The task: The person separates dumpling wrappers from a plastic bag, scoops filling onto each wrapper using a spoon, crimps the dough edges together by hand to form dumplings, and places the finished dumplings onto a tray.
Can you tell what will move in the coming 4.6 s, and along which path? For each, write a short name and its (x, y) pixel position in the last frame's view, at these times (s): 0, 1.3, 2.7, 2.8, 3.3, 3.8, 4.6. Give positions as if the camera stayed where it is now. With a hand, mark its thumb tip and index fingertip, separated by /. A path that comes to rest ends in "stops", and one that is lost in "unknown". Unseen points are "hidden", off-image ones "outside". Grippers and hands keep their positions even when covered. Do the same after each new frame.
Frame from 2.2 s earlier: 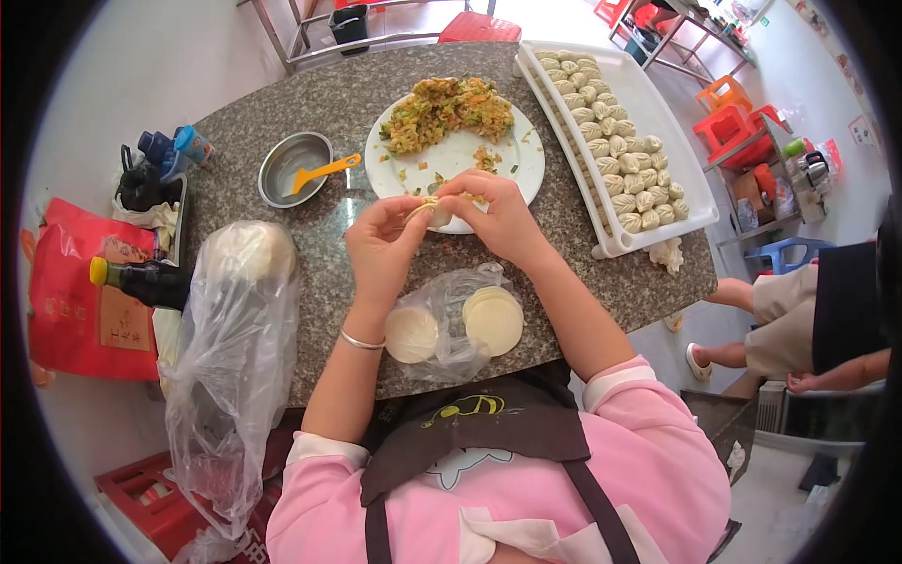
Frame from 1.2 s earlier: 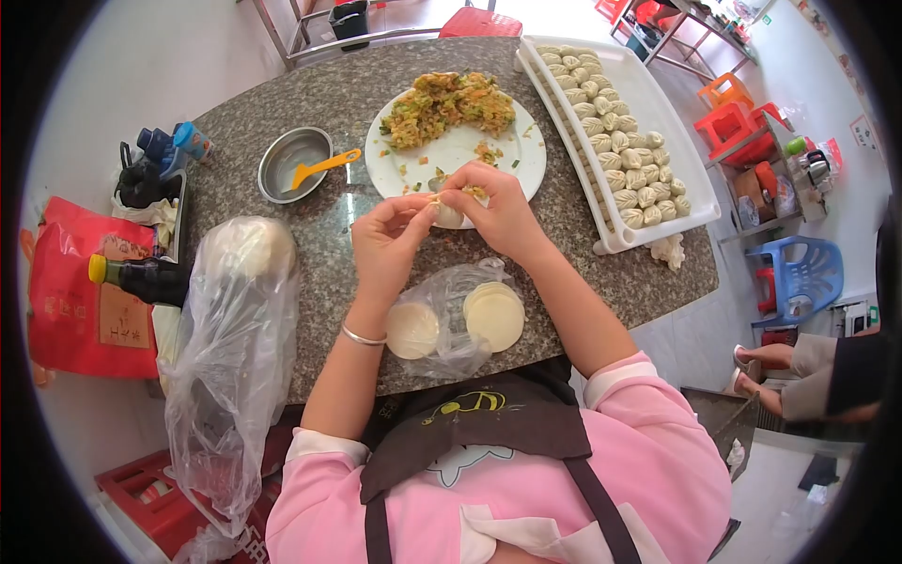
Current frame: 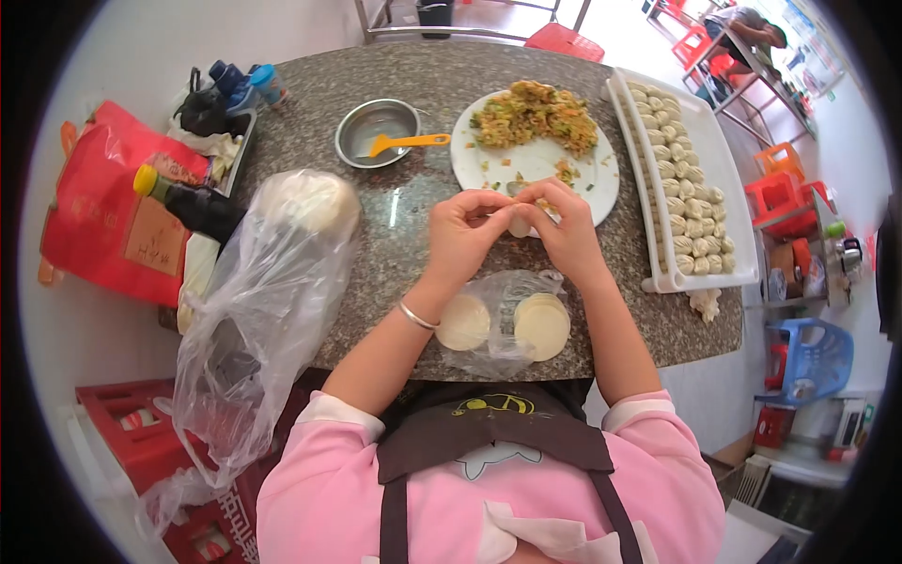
metal spoon: hidden (571, 244) (557, 227) stops
left hand: (511, 212)/(514, 204) (509, 206)/(529, 203) (535, 334)/(533, 310) (537, 336)/(533, 314) (543, 342)/(541, 310) (542, 358)/(538, 343) (542, 360)/(541, 352)
right hand: (522, 207)/(526, 204) (547, 202)/(548, 180) (572, 321)/(572, 308) (561, 325)/(564, 312) (559, 322)/(567, 317) (561, 332)/(569, 320) (581, 335)/(578, 314)

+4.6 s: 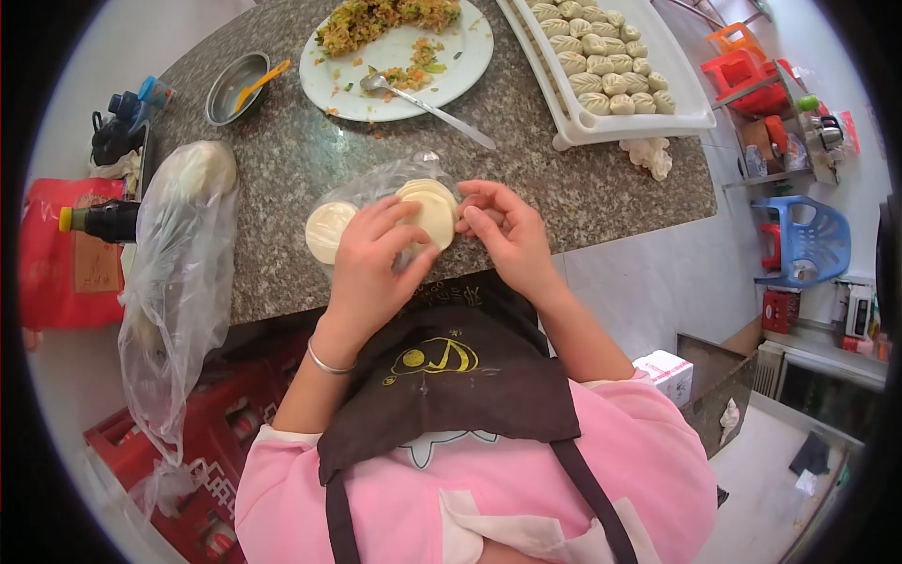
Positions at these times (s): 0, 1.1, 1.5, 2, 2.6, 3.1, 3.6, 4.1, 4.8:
metal spoon: (426, 107) (426, 107) (426, 107) (426, 107) (416, 103) (427, 47) (422, 45) (438, 73) (438, 73)
round dumpling wrapper: (428, 219) (408, 215) (386, 214) (391, 210) (290, 146) (266, 165) (272, 166) (292, 131) (277, 126)
left hand: (427, 253)/(418, 243) (312, 159)/(319, 159) (395, 255)/(380, 208) (384, 210)/(381, 190) (276, 146)/(282, 133) (247, 172)/(265, 149) (258, 168)/(275, 151) (279, 129)/(300, 115) (269, 127)/(289, 114)
right hand: (468, 213)/(462, 190) (441, 230)/(446, 200) (424, 222)/(424, 193) (397, 185)/(405, 174) (429, 167)/(438, 121) (440, 56)/(428, 39) (439, 54)/(434, 52) outside outside

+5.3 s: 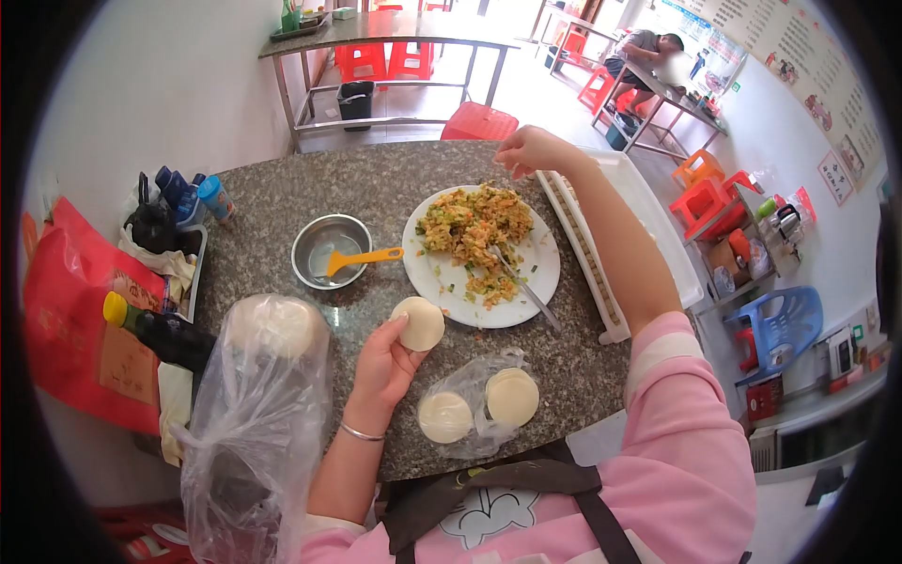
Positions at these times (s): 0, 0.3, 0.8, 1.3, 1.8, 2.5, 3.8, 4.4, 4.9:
metal spoon: (524, 286) (524, 286) (524, 286) (521, 282) (510, 268) (534, 258) (485, 308) (483, 317) (486, 341)
round dumpling wrapper: (417, 323) (408, 321) (410, 321) (417, 326) (424, 339) (428, 355) (457, 326) (445, 328) (474, 338)
left hand: (400, 317)/(417, 310) (391, 314)/(405, 305) (392, 315)/(407, 306) (403, 317)/(418, 312) (408, 332)/(422, 322) (409, 351)/(425, 340) (425, 318)/(446, 309) (423, 322)/(436, 312) (449, 329)/(467, 321)
right hand: (494, 159)/(499, 161) (484, 180)/(507, 194) (468, 182)/(473, 184) (511, 258)/(507, 244) (533, 293)/(529, 277) (563, 282)/(553, 265) (523, 338)/(510, 321) (521, 353)/(510, 335) (532, 370)/(521, 352)

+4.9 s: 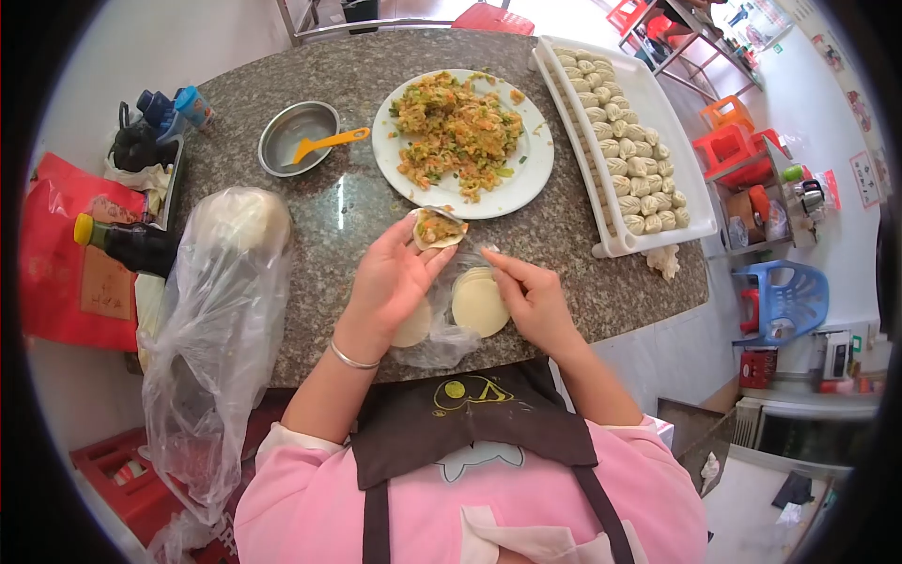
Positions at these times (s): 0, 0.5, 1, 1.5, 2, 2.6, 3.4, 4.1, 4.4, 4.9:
metal spoon: (462, 237) (477, 184) hidden hidden hidden hidden hidden hidden hidden hidden
round dumpling wrapper: (438, 228) (445, 170) (443, 160) (451, 174) (463, 180) (468, 189) (460, 199) (464, 201) (467, 204) (455, 200)
left hand: (406, 215)/(434, 209) (450, 188)/(448, 152) (441, 180)/(437, 154) (446, 185)/(447, 174) (450, 188)/(447, 173) (453, 194)/(456, 182) (443, 189)/(444, 181) (448, 186)/(448, 177) (449, 195)/(453, 185) (439, 188)/(442, 183)
right hand: (504, 273)/(494, 250) (492, 192)/(492, 170) (464, 158)/(461, 157) (468, 169)/(465, 170) (474, 176)/(474, 177) (473, 176)/(474, 177) (464, 185)/(466, 178) (464, 185)/(467, 181) (465, 187)/(468, 186) (465, 181)/(466, 179)

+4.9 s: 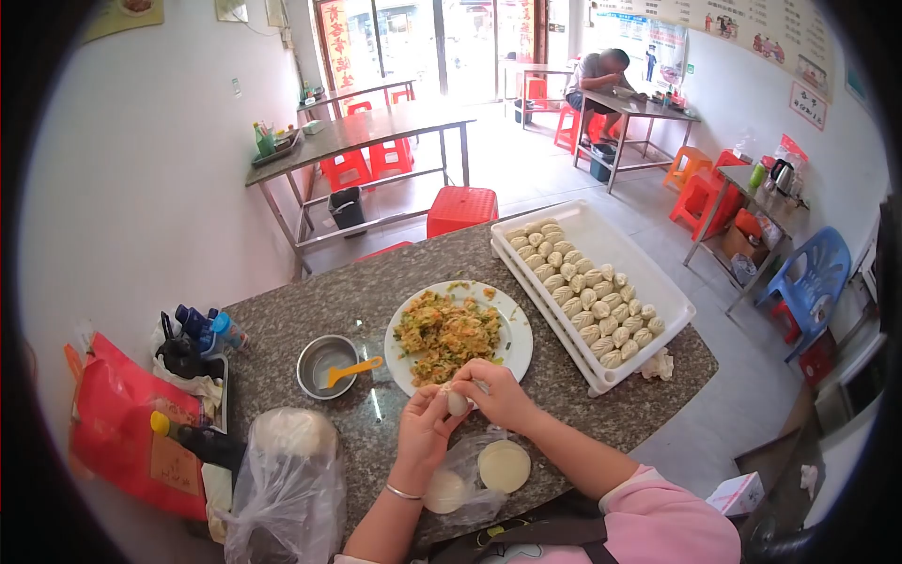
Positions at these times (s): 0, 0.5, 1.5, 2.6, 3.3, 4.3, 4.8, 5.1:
metal spoon: hidden hidden (501, 395) (501, 395) (501, 395) (484, 386) (498, 378) (489, 391)
round dumpling wrapper: (503, 467) (503, 467) (503, 467) (503, 463) hidden (440, 441) (425, 438) (442, 427)
left hand: (442, 394)/(443, 390) (445, 393)/(449, 384) (466, 408)/(471, 385) (506, 486)/(501, 461) (518, 489)/(515, 482) (413, 436)/(430, 427) (407, 438)/(414, 426) (434, 431)/(445, 416)
right hand: (457, 387)/(459, 383) (458, 384)/(461, 382) (560, 288)/(557, 268) (476, 544)/(477, 526) (471, 502)/(474, 485) (508, 405)/(502, 382) (525, 391)/(518, 381) (518, 410)/(509, 401)

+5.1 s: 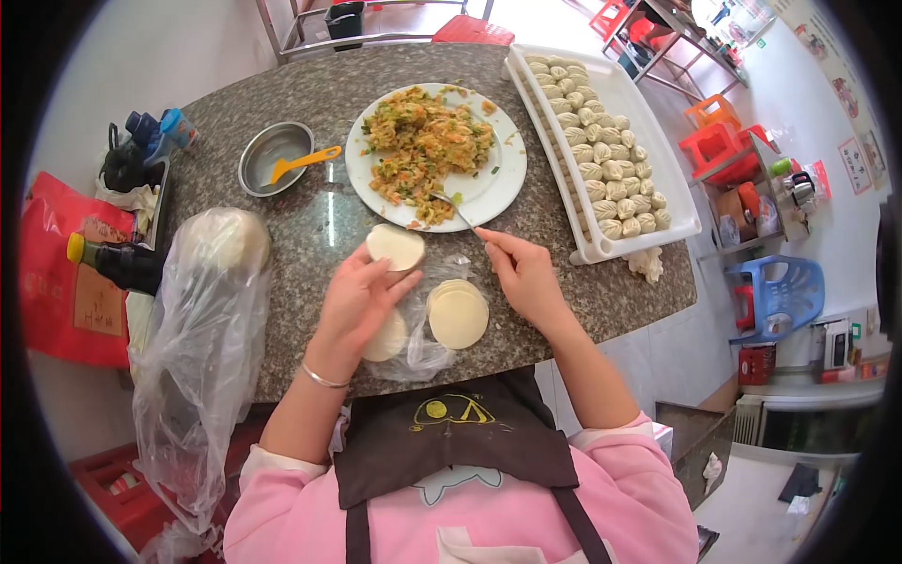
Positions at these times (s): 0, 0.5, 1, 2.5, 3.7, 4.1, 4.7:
metal spoon: (462, 217) (450, 235) (461, 207) hidden hidden hidden hidden
round dumpling wrapper: (395, 248) (396, 232) (383, 238) (407, 190) (417, 197) (426, 190) (425, 196)
left hand: (385, 250)/(401, 235) (366, 227)/(391, 218) (351, 230)/(379, 223) (401, 195)/(396, 188) (408, 199)/(402, 183) (409, 197)/(410, 185) (414, 199)/(413, 189)
right hand: (492, 250)/(483, 236) (479, 274)/(471, 252) (488, 240)/(482, 223) (431, 185)/(433, 183) (429, 192)/(432, 188) (436, 182)/(437, 180) (432, 192)/(435, 192)

